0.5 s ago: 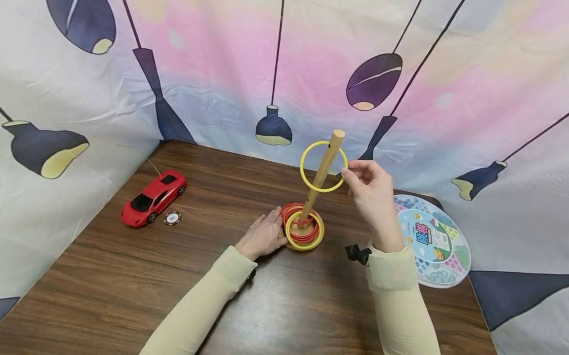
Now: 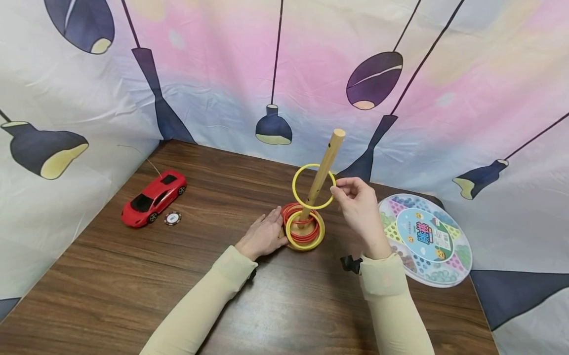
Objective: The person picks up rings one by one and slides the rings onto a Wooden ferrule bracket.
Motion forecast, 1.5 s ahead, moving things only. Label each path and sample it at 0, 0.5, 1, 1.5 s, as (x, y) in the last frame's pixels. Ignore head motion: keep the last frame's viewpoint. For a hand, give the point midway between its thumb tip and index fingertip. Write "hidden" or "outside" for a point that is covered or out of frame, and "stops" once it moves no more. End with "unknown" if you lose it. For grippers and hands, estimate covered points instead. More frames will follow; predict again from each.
yellow plastic ring: (314, 186) (307, 215) (305, 227) hidden
right hand: (327, 187) (319, 212) (316, 225) unknown

